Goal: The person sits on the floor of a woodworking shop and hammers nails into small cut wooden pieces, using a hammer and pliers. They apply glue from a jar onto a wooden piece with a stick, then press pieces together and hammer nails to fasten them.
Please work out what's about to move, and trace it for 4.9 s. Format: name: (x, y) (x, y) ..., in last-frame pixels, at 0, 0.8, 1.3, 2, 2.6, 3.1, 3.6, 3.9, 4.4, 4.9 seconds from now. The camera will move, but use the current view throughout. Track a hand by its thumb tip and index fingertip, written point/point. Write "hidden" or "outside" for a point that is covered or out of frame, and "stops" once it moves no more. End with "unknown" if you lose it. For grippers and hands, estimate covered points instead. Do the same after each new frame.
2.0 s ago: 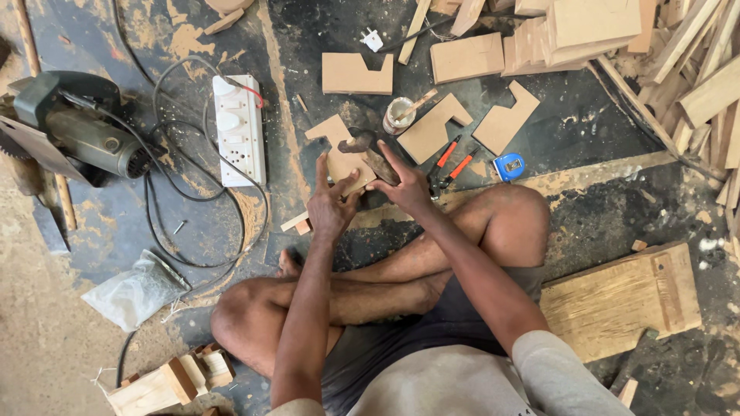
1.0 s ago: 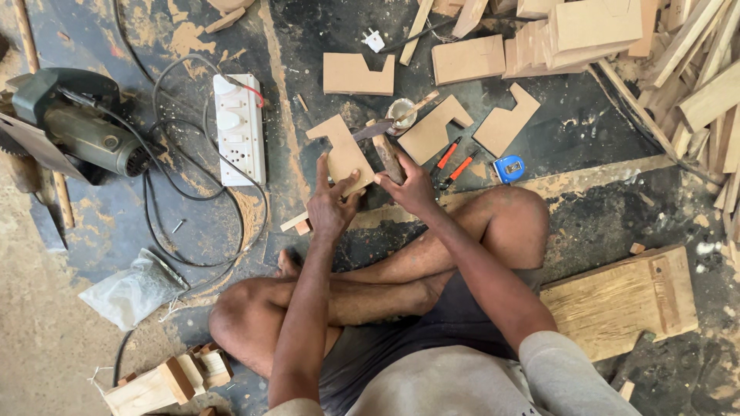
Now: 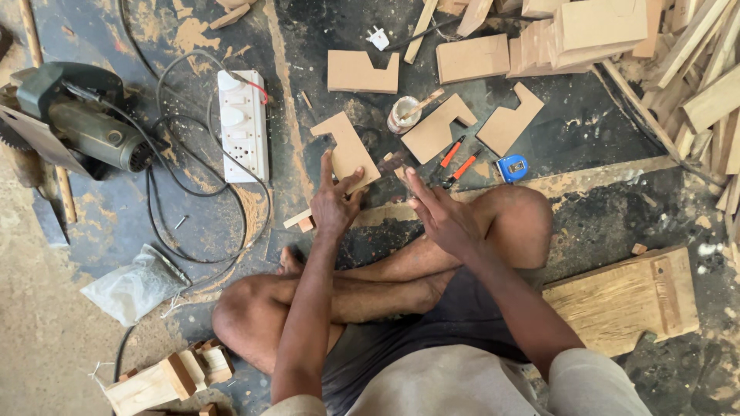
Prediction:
wooden-handled hammer: (405, 177) (394, 176) (410, 176) (405, 171) (384, 184) (388, 179) (410, 177) (394, 177) (420, 179) (384, 186)
right hand: (413, 206)/(412, 171) (401, 206)/(402, 173) (412, 205)/(420, 173) (409, 204)/(414, 173) (399, 214)/(396, 180) (401, 209)/(392, 180) (409, 208)/(417, 180) (403, 209)/(405, 174) (416, 207)/(427, 184) (402, 212)/(394, 182)

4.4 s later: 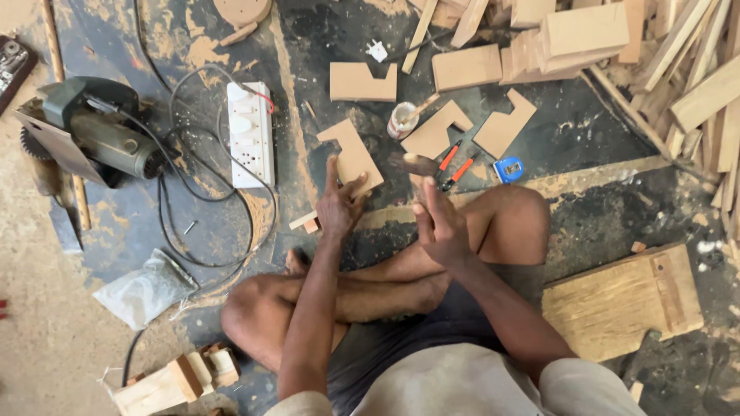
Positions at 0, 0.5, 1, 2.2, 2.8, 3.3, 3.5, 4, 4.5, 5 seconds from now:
wooden-handled hammer: (420, 180) (386, 191) (391, 183) (386, 189) (440, 145) (448, 166) (457, 168) (447, 177) (453, 187) (438, 168)
wooden assembly with notched panel: (353, 161) (351, 159) (351, 158) (350, 158) (374, 188) (387, 220) (393, 229) (376, 238) (386, 234) (315, 143)
left hand: (367, 197)/(364, 177) (365, 194)/(364, 176) (367, 195)/(364, 177) (366, 194)/(364, 177) (370, 195)/(358, 167) (380, 196)/(364, 168) (382, 223)/(364, 184) (359, 222)/(350, 187) (378, 233)/(352, 194) (334, 184)/(292, 143)
right hand: (417, 208)/(426, 184) (404, 216)/(395, 186) (401, 214)/(397, 185) (403, 217)/(393, 186) (414, 180)/(455, 133) (420, 190)/(465, 136) (431, 193)/(471, 142) (419, 206)/(454, 162) (432, 203)/(465, 163) (417, 194)/(458, 153)

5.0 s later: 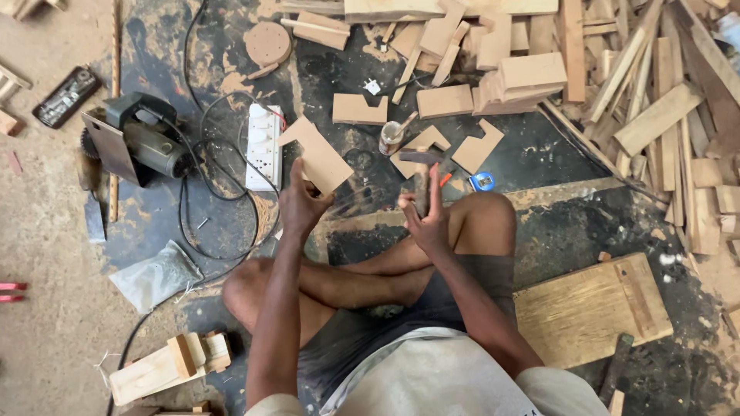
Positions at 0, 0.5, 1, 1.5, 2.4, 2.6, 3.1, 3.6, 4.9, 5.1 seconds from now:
wooden-handled hammer: (422, 179) (383, 160) (376, 164) (375, 165) (378, 196) (398, 197) (432, 212) (427, 209) stops
wooden assembly with notched panel: (318, 159) (338, 171) (339, 171) (339, 172) (339, 173) (342, 174) (335, 173) (332, 176) (330, 183) (330, 183)
left hand: (332, 196)/(298, 158) (353, 209)/(324, 174) (353, 214)/(324, 177) (353, 213)/(324, 177) (355, 212)/(326, 175) (354, 214)/(327, 180) (347, 215)/(316, 178) (332, 210)/(306, 177) (329, 216)/(324, 202) (357, 263)/(355, 254)
right hand: (403, 201)/(438, 167) (371, 178)/(385, 169) (363, 180)/(379, 166) (366, 182)/(382, 165) (386, 216)/(384, 186) (398, 218)/(404, 186) (426, 229)/(442, 201) (419, 227)/(435, 198) (419, 222)/(435, 195) (422, 220)/(441, 194)

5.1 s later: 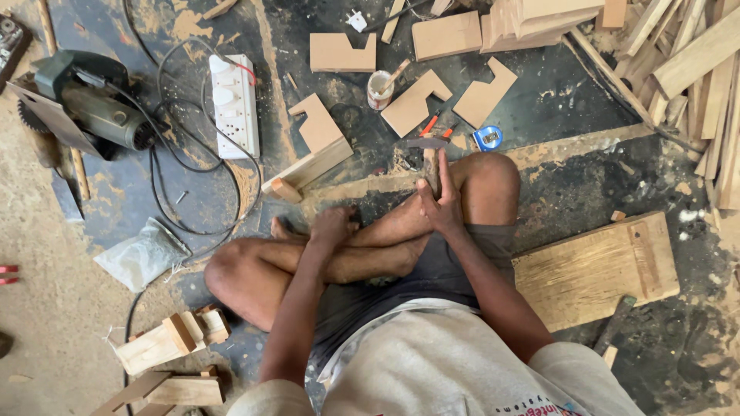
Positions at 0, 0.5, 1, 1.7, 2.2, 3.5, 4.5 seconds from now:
wooden-handled hammer: (429, 163) (423, 161) (418, 163) (415, 166) (423, 166) (437, 158) (365, 104)
left hand: (355, 221)/(352, 212) (370, 219)/(362, 197) (364, 215)/(360, 196) (377, 198)/(381, 194) (388, 201)/(380, 206) (344, 174)/(347, 167) (310, 164)/(305, 155)
right hand: (419, 181)/(441, 149) (414, 182)/(439, 147) (408, 184)/(430, 149) (405, 186)/(430, 150) (411, 188)/(434, 151) (424, 179)/(442, 148) (349, 122)/(364, 111)

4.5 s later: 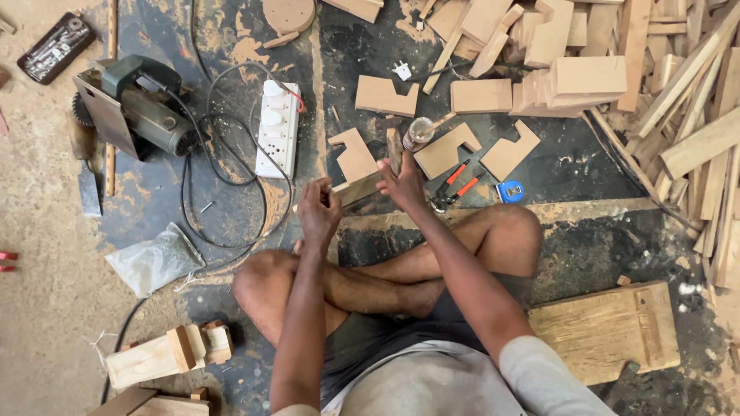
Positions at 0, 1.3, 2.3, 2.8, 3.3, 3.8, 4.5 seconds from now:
wooden-handled hammer: (394, 144) (395, 169) (395, 169) (397, 195) (389, 201) (392, 194) (396, 196)
left hand: (331, 192)/(328, 183) (349, 200)/(349, 192) (355, 200)/(352, 195) (362, 199)/(357, 192) stops
right hand: (378, 159)/(392, 150) (379, 185)/(390, 182) (379, 185)/(390, 181) (401, 221)/(416, 179) (402, 225)/(399, 194) (404, 221)/(403, 191) (407, 222)/(407, 194)

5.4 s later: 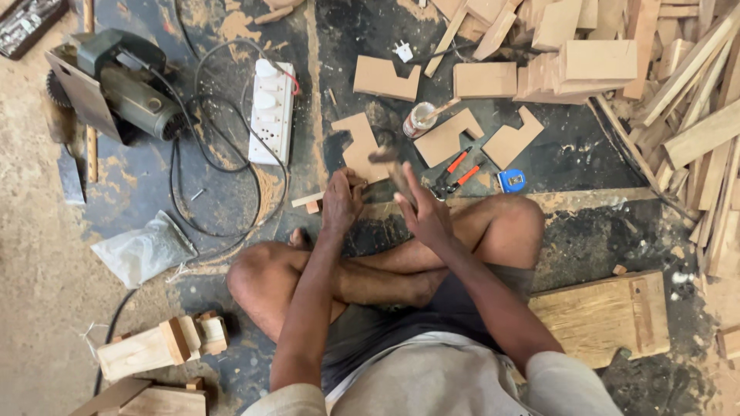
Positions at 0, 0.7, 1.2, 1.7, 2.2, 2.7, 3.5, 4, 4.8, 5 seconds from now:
wooden-handled hammer: (395, 172) (389, 148) (390, 148) (393, 149) (393, 149) (393, 150) (393, 150) (394, 151) (404, 154) (398, 175)
left hand: (357, 186)/(352, 175) (363, 191)/(337, 147) (359, 192)/(338, 149) (359, 192)/(334, 151) (354, 177)/(339, 150) (353, 175)/(338, 148) (358, 193)/(339, 146) (359, 194)/(341, 143) stops
right hand: (396, 198)/(407, 164) (378, 172)/(401, 137) (378, 172)/(402, 137) (378, 172)/(404, 139) (378, 173)/(404, 140) (377, 173)/(404, 139) (377, 173)/(404, 140) (378, 174)/(404, 142) (399, 178)/(414, 149) (407, 200)/(415, 169)

